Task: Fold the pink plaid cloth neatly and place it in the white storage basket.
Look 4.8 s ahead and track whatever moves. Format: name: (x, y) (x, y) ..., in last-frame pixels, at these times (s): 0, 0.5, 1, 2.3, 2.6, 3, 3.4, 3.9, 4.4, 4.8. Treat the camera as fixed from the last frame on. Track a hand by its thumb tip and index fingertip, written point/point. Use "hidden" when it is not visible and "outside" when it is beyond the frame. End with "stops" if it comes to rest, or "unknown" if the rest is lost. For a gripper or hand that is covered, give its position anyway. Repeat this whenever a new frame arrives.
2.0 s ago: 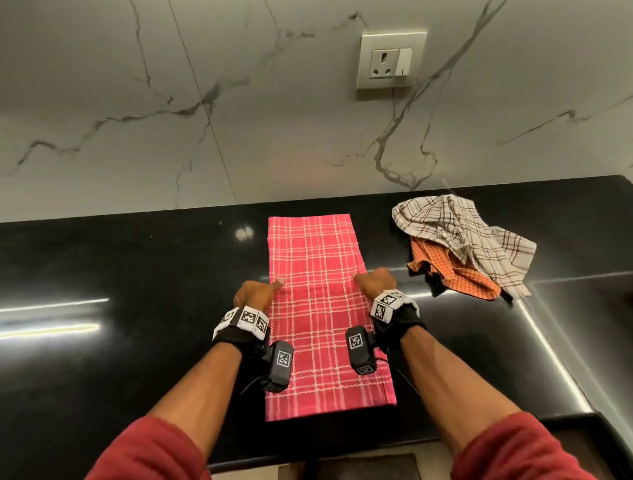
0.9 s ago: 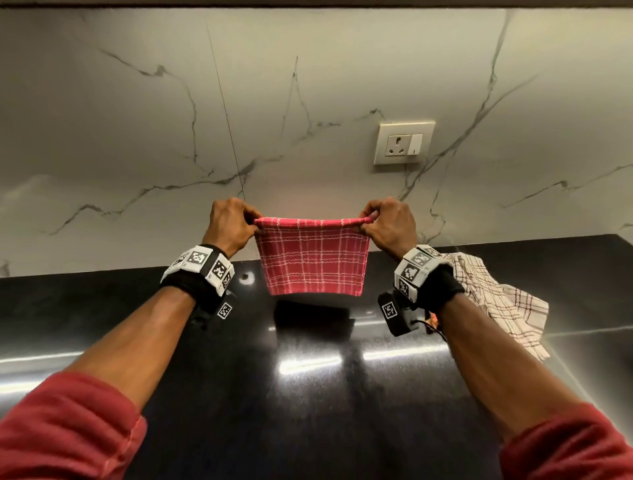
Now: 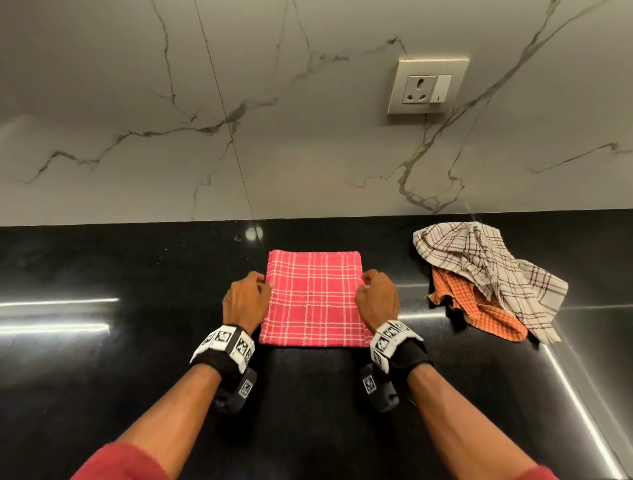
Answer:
pink plaid cloth: (315, 298) (314, 298) (310, 291) (304, 295) (305, 290) (308, 278) (311, 271) (305, 298) (310, 293) (336, 297)
left hand: (269, 282)/(264, 279) (277, 265)/(268, 271) (275, 257)/(261, 257) (267, 282)/(258, 288) (267, 280)/(255, 259) (263, 281)/(255, 260) (257, 255)/(256, 263) (272, 277)/(255, 278) (301, 295)/(280, 276) (317, 290)/(302, 304)
right hand: (366, 286)/(364, 280) (361, 265)/(359, 264) (345, 261)/(348, 260) (339, 278)/(346, 284) (342, 266)/(351, 253) (351, 265)/(351, 255) (353, 248)/(353, 253) (329, 280)/(343, 267) (328, 302)/(349, 279) (354, 291)/(368, 290)

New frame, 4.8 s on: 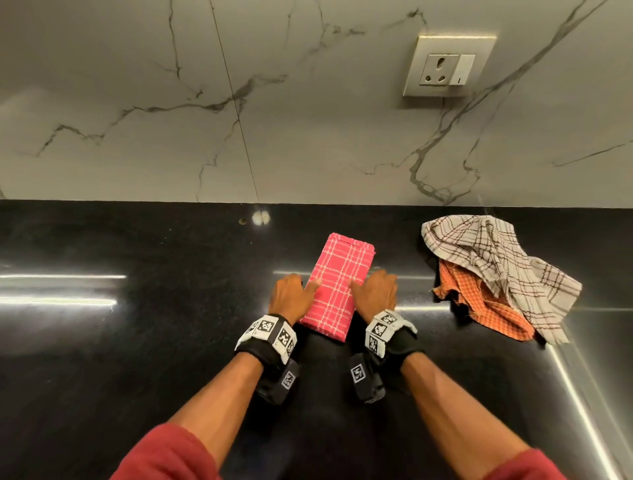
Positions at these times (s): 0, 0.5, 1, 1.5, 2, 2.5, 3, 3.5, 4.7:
pink plaid cloth: (337, 285) (343, 290) (345, 294) (337, 308) (339, 296) (333, 312) (429, 337) outside outside
left hand: (319, 277)/(303, 291) (329, 290)/(332, 293) (323, 300)/(328, 290) (298, 301)/(311, 300) (342, 307)/(334, 285) (331, 304)/(310, 291) (439, 330)/(432, 318) outside outside
right hand: (356, 280)/(371, 279) (350, 291)/(351, 290) (358, 297)/(349, 282) (360, 286)/(350, 276) (323, 327)/(327, 293) (346, 311)/(361, 308) (440, 325)/(446, 331) outside outside

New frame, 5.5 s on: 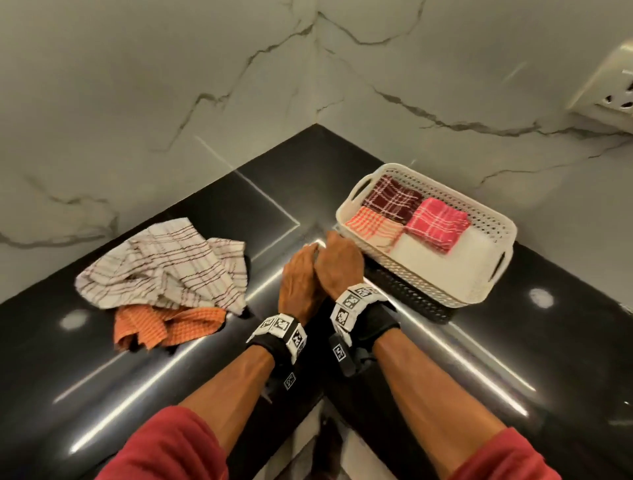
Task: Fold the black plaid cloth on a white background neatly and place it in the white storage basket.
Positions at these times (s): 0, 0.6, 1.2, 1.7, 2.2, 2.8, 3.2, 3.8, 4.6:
white cloth with dark plaid: (166, 267) (164, 263) (168, 300) (182, 312) (109, 293) (92, 377) (85, 406) outside outside
left hand: (319, 272)/(308, 251) (149, 301)/(160, 301) (130, 296)/(137, 298) (186, 316)/(178, 311) (9, 315)/(33, 319) outside outside outside outside
right hand: (313, 248)/(318, 248) (183, 289)/(187, 286) (111, 346)/(113, 346) (145, 400)/(155, 388) (84, 315)/(84, 329) outside outside outside outside

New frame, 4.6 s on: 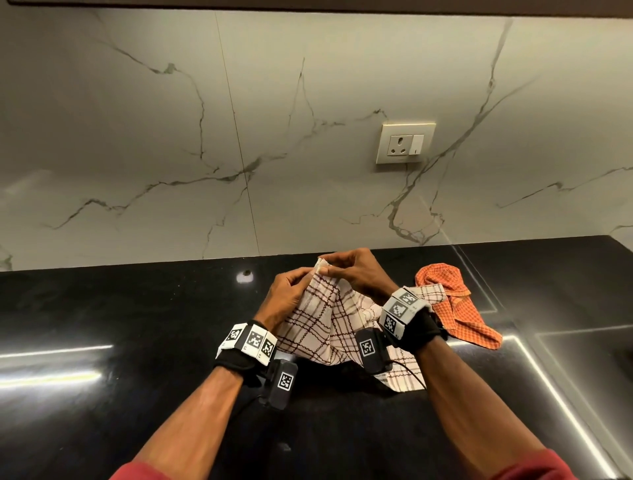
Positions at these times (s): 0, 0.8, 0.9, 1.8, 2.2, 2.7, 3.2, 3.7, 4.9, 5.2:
white cloth with dark plaid: (344, 322) (330, 273) (322, 267) (287, 226) (299, 246) (315, 281) (317, 346) (317, 335) (320, 340) (324, 337)
left hand: (316, 272)/(325, 269) (293, 273)/(276, 282) (276, 253)/(257, 257) (241, 139)/(212, 141) (239, 156)/(237, 151) (257, 305)/(259, 302) (305, 347)/(296, 336) (302, 304)/(295, 289) (308, 317)/(292, 302) (322, 328)/(306, 311)
right hand: (324, 270)/(320, 262) (339, 210)/(341, 216) (346, 199)/(349, 206) (346, 121)/(348, 133) (346, 160)/(345, 169) (360, 265)/(369, 285) (321, 354)/(334, 352) (302, 322)/(308, 296) (331, 323)/(344, 301) (326, 349)/(334, 320)

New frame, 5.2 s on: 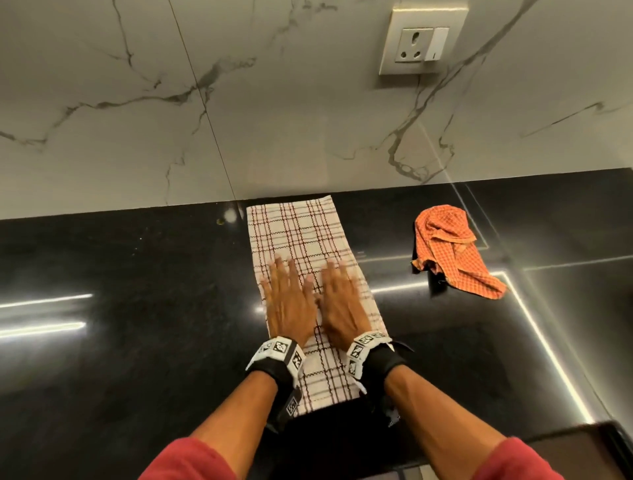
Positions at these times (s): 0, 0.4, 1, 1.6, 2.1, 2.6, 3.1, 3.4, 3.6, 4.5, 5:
white cloth with dark plaid: (312, 292) (312, 308) (311, 305) (304, 309) (295, 274) (288, 200) (293, 293) (295, 290) (298, 291) (296, 276) (295, 277)
left hand: (309, 283)/(290, 264) (287, 316)/(253, 302) (266, 279)/(248, 292) (244, 273)/(231, 263) (218, 244)/(217, 220) (219, 250)/(230, 230) (250, 293)/(238, 288) (258, 263)/(240, 264) (259, 256)/(251, 259) (281, 258)/(273, 239) (280, 266)/(258, 251)
right hand: (315, 305)/(323, 273) (356, 314)/(375, 292) (337, 271)/(356, 270) (346, 253)/(347, 247) (341, 220)/(347, 213) (352, 230)/(346, 220) (338, 288)/(329, 280) (328, 252)/(322, 239) (326, 249)/(327, 235) (285, 275)/(285, 248) (310, 271)/(321, 246)

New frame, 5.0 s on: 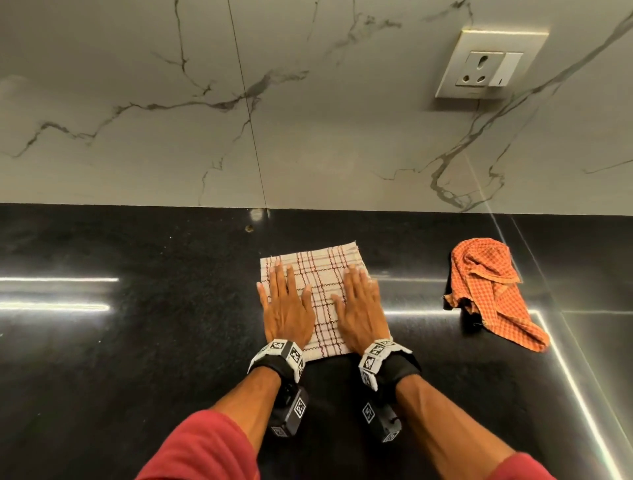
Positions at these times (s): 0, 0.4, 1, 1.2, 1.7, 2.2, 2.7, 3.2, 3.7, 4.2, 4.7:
white cloth with dark plaid: (318, 299) (320, 302) (318, 320) (320, 324) (318, 299) (324, 298) (325, 319) (348, 328) (362, 338) (345, 339) (343, 345)
left hand: (304, 286)/(284, 266) (308, 306)/(280, 287) (278, 309)/(267, 311) (273, 311)/(256, 287) (267, 304)/(262, 281) (271, 280)/(262, 288) (326, 311)/(317, 287) (329, 323)/(304, 335) (359, 329)/(350, 336) (326, 352)/(331, 333) (298, 332)/(313, 321)
right hand: (336, 295)/(349, 269) (340, 312)/(361, 286) (362, 297)/(365, 305) (367, 293)/(376, 281) (378, 280)/(377, 273) (375, 273)/(377, 283) (310, 333)/(317, 295) (362, 293)/(373, 262) (376, 330)/(379, 337) (365, 344)/(353, 331) (376, 326)/(356, 323)

